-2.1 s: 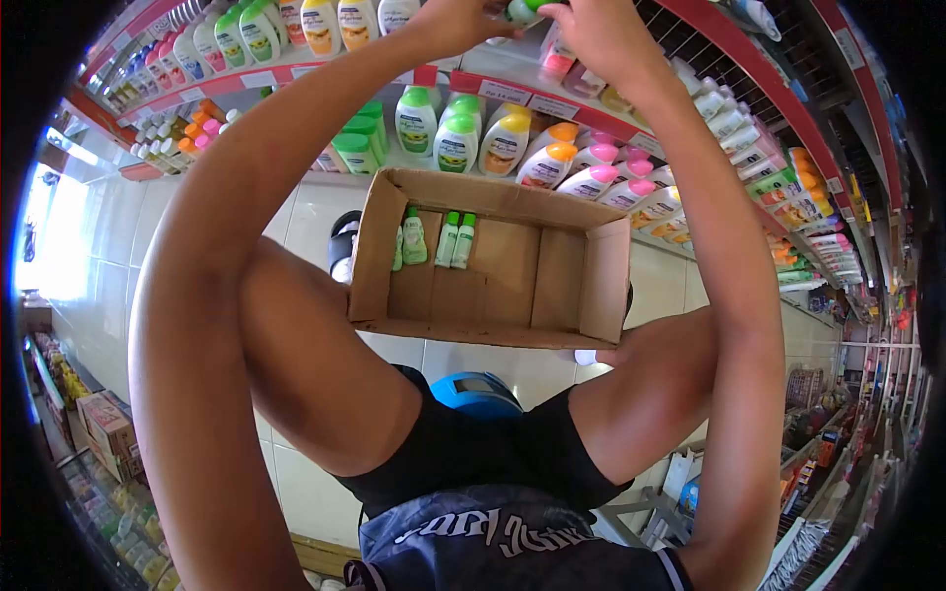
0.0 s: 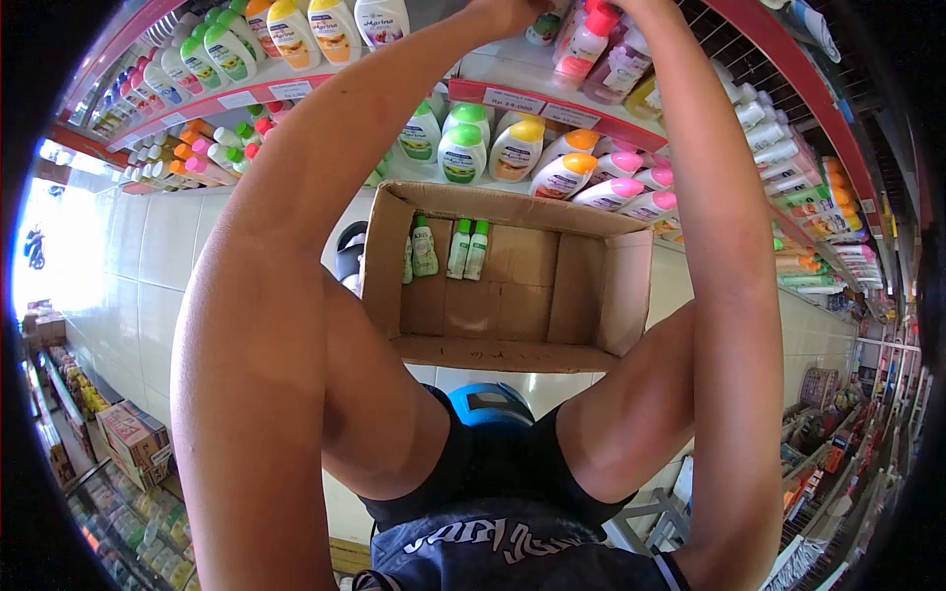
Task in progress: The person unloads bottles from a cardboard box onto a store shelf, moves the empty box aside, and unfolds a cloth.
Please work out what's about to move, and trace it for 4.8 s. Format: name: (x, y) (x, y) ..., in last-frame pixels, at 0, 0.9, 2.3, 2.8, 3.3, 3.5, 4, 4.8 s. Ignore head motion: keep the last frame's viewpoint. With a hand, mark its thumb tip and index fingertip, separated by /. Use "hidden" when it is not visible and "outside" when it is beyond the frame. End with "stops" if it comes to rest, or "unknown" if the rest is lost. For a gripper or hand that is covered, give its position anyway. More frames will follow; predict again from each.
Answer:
slim green-capped bottle: (544, 28) (549, 16) hidden hidden hidden (563, 19) (563, 19) hidden
slim green-capped bottle: (476, 251) (476, 251) (476, 251) (490, 244) (494, 262) (497, 260) (525, 120) (535, 22)
left hand: (540, 4)/outside (523, 7)/(520, 5) (426, 285)/(427, 279) (476, 261)/(468, 256) (495, 279)/(480, 265) (496, 292)/(490, 273) (505, 161)/(491, 106) (539, 32)/(516, 10)
right hand: outside outside (511, 257)/(515, 251) (482, 267)/(485, 255) (497, 284)/(492, 281) (500, 259)/(496, 260) (541, 122)/(537, 85) outside

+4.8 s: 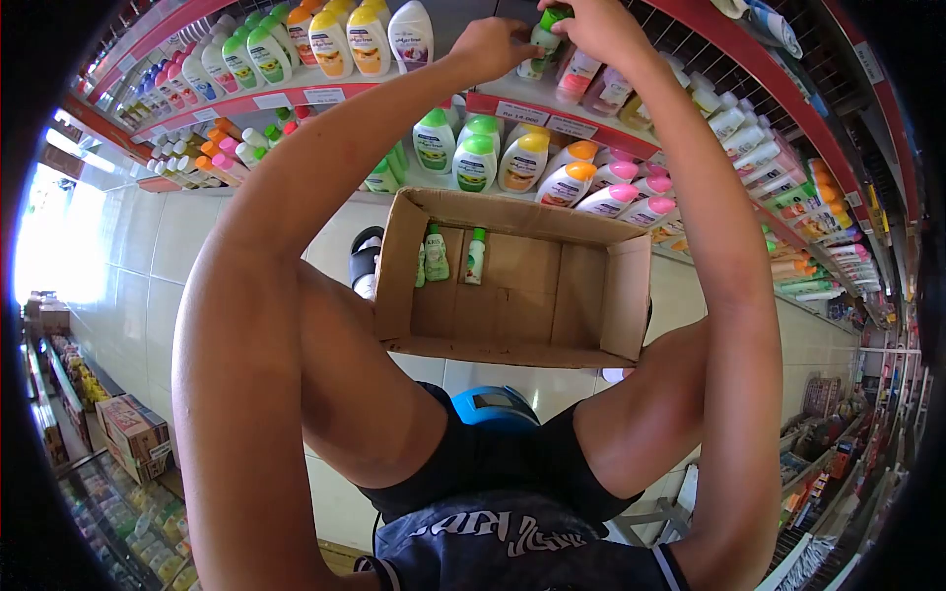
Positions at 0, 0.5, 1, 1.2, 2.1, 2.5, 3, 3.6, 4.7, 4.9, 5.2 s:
slim green-capped bottle: (475, 257) (475, 257) (475, 257) (475, 257) (475, 257) (475, 257) (475, 257) (482, 253) (531, 39) (548, 24) (559, 44)
left hand: (544, 53)/(525, 34) (552, 58)/(537, 42) (544, 52)/(531, 45) (542, 53)/(528, 46) (545, 56)/(535, 44) (523, 36)/(510, 19) (455, 259)/(444, 247) (483, 276)/(470, 260) (521, 71)/(505, 33) (526, 45)/(521, 18) (548, 58)/(541, 30)
right hand: (556, 22)/(544, 3) (564, 20)/(567, 8) (564, 20)/(565, 4) (563, 20)/(565, 5) (564, 19)/(567, 6) (565, 19)/outside (509, 226)/(503, 220) (474, 254)/(477, 260) (571, 29)/(553, 11) (573, 26)/(559, 4) (570, 30)/(568, 12)

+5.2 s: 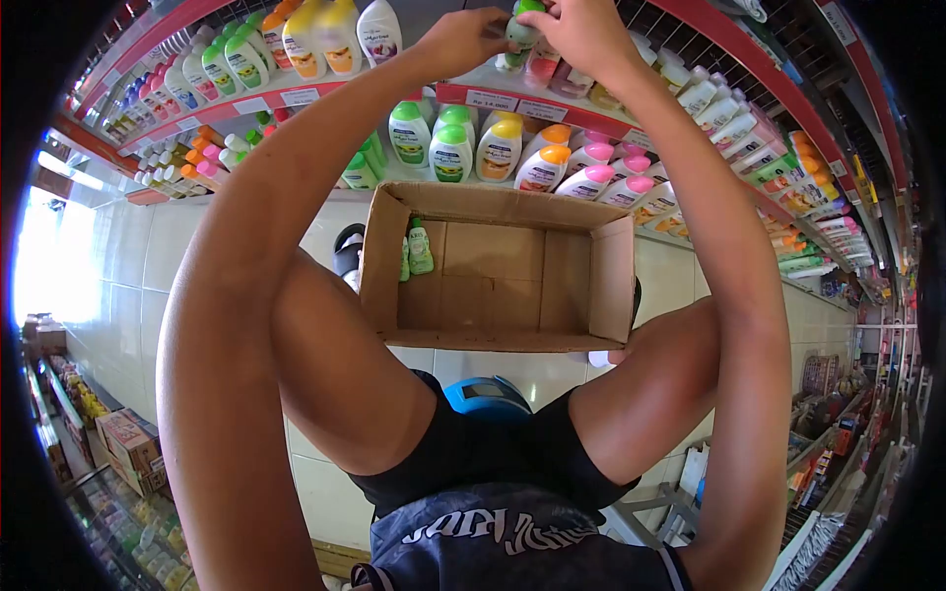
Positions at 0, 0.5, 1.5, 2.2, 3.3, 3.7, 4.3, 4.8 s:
wide pale green Kris bottle: (420, 248) (420, 248) (420, 248) (420, 248) (420, 248) (419, 240) (457, 255) outside
left hand: (512, 44)/(505, 18) (507, 47)/(497, 30) (502, 51)/(487, 40) outside outside (428, 240)/(417, 236) (472, 256)/(453, 237) (447, 40)/outside
right hand: (528, 13)/outside (526, 16)/(529, 7) (532, 25)/(533, 9) (420, 246)/(429, 227) (441, 271)/(445, 270) (427, 242)/(429, 234) (469, 265)/(471, 264) (473, 9)/outside

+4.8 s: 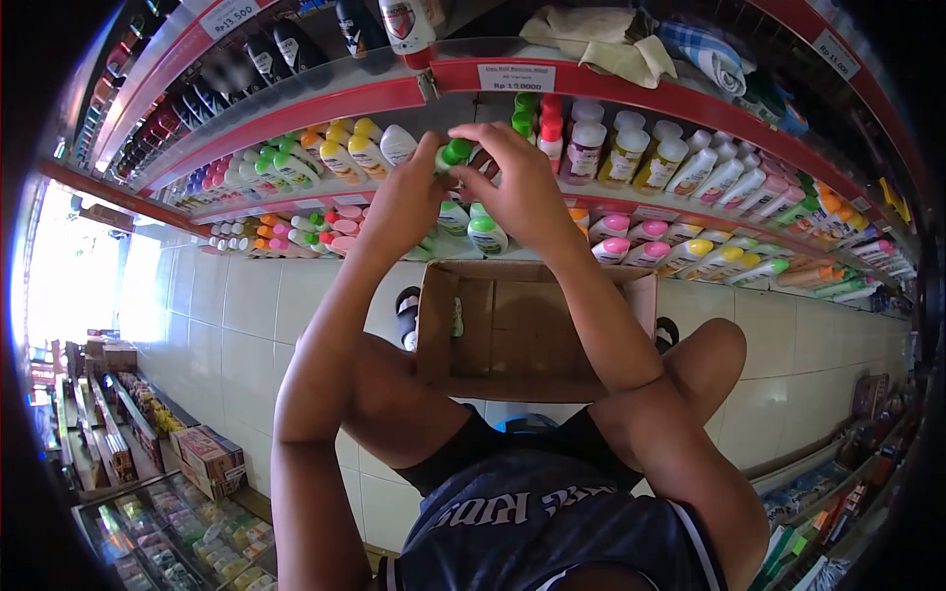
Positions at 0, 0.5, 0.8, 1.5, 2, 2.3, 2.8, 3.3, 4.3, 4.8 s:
wide pale green Kris bottle: (451, 160) (462, 132) (469, 124) (484, 125) (489, 125) (488, 124) (494, 124) (494, 129) stops
left hand: (447, 182)/(436, 138) (478, 146)/(465, 118) (484, 144)/(473, 118) (486, 135)/(480, 106) (494, 137)/(488, 108) (491, 134)/(487, 100) (498, 138)/(491, 114) (500, 138)/(490, 110) (422, 221)/(415, 214) (418, 301)/(415, 285)
right hand: (453, 175)/(454, 133) (475, 129)/(466, 108) (478, 115)/(466, 95) (503, 97)/(519, 106) (499, 95)/(522, 103) (484, 95)/(503, 98) (504, 100)/(497, 93) (501, 106)/(491, 95) (433, 227)/(423, 209) (455, 313)/(459, 293)

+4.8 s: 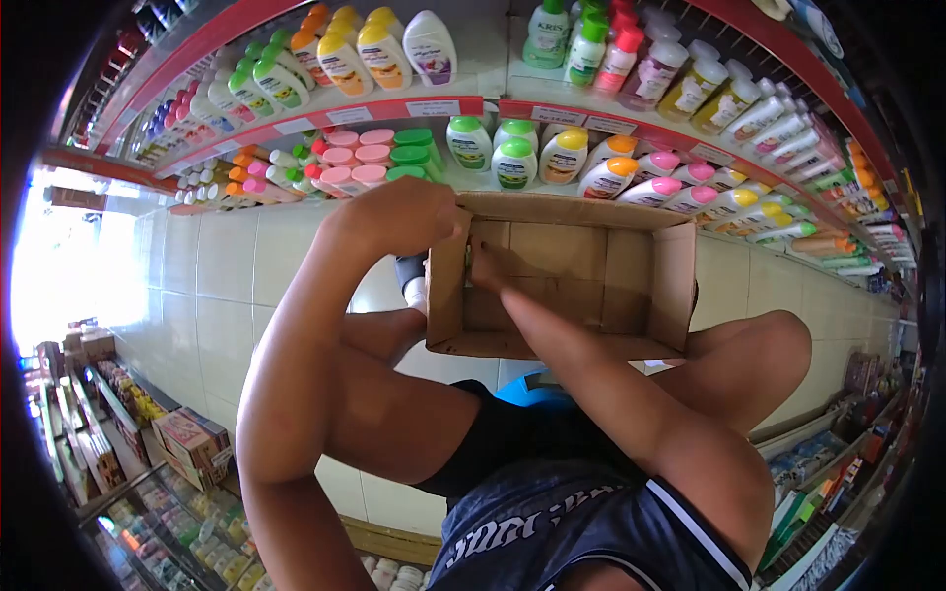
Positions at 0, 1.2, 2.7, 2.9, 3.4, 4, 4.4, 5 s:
wide pale green Kris bottle: (469, 259) (557, 112) (546, 55) stops
left hand: (450, 236)/(442, 215) (537, 152)/(532, 106) (512, 51)/(497, 57) (512, 53)/(499, 56) (527, 54)/(518, 47) (532, 73)/(515, 70) (510, 79)/(500, 79) (530, 184)/(498, 168)
right hand: (465, 259)/(467, 236) (544, 144)/(554, 94) (548, 23)/(543, 8) (546, 23)/(541, 6) (550, 27)/(540, 9) (544, 25)/(534, 1) (604, 184)/(610, 177) (662, 328)/(670, 324)

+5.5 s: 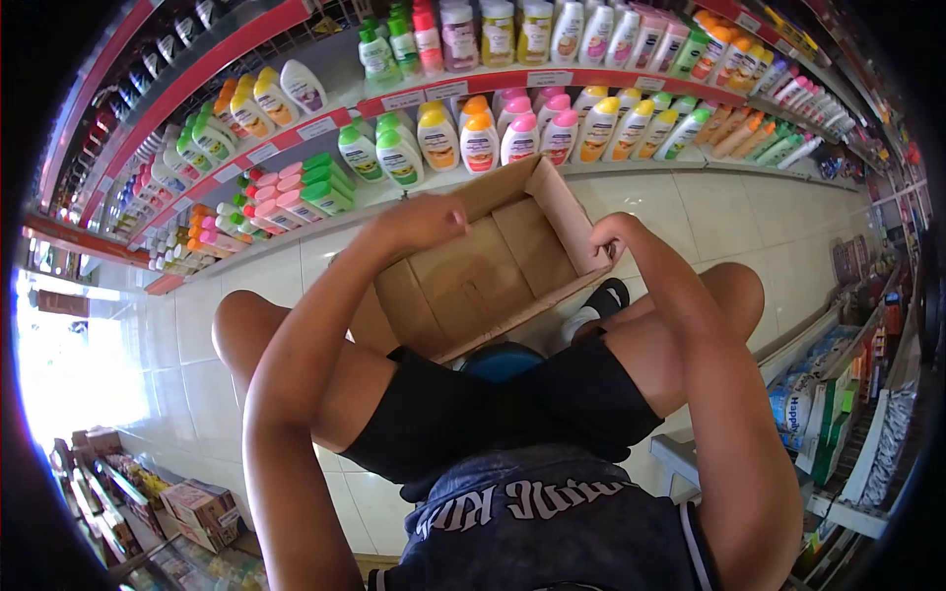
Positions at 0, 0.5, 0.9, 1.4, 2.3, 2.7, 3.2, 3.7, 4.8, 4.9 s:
open brown cardboard box: (473, 266) (436, 259) (374, 276) (254, 301) stops
pale yellow-green cloth: outside outside outside outside (410, 69) (399, 119) (433, 112) (415, 112) (447, 65) (458, 81)
left hand: (464, 232)/(460, 228) (467, 329)/(456, 325) (483, 314)/(476, 308) (393, 282)/(387, 255) (366, 123)/(358, 113) (366, 106)/(359, 91) (363, 99)/(365, 98) (365, 107)/(362, 94) (387, 77)/(415, 92) (390, 74)/(425, 95)
right hand: (587, 255)/(601, 253) (559, 264)/(565, 261) (482, 303)/(474, 308) (386, 307)/(393, 300) outside (386, 97)/(367, 91) (445, 91)/(424, 87) (417, 98)/(401, 93) outside outside

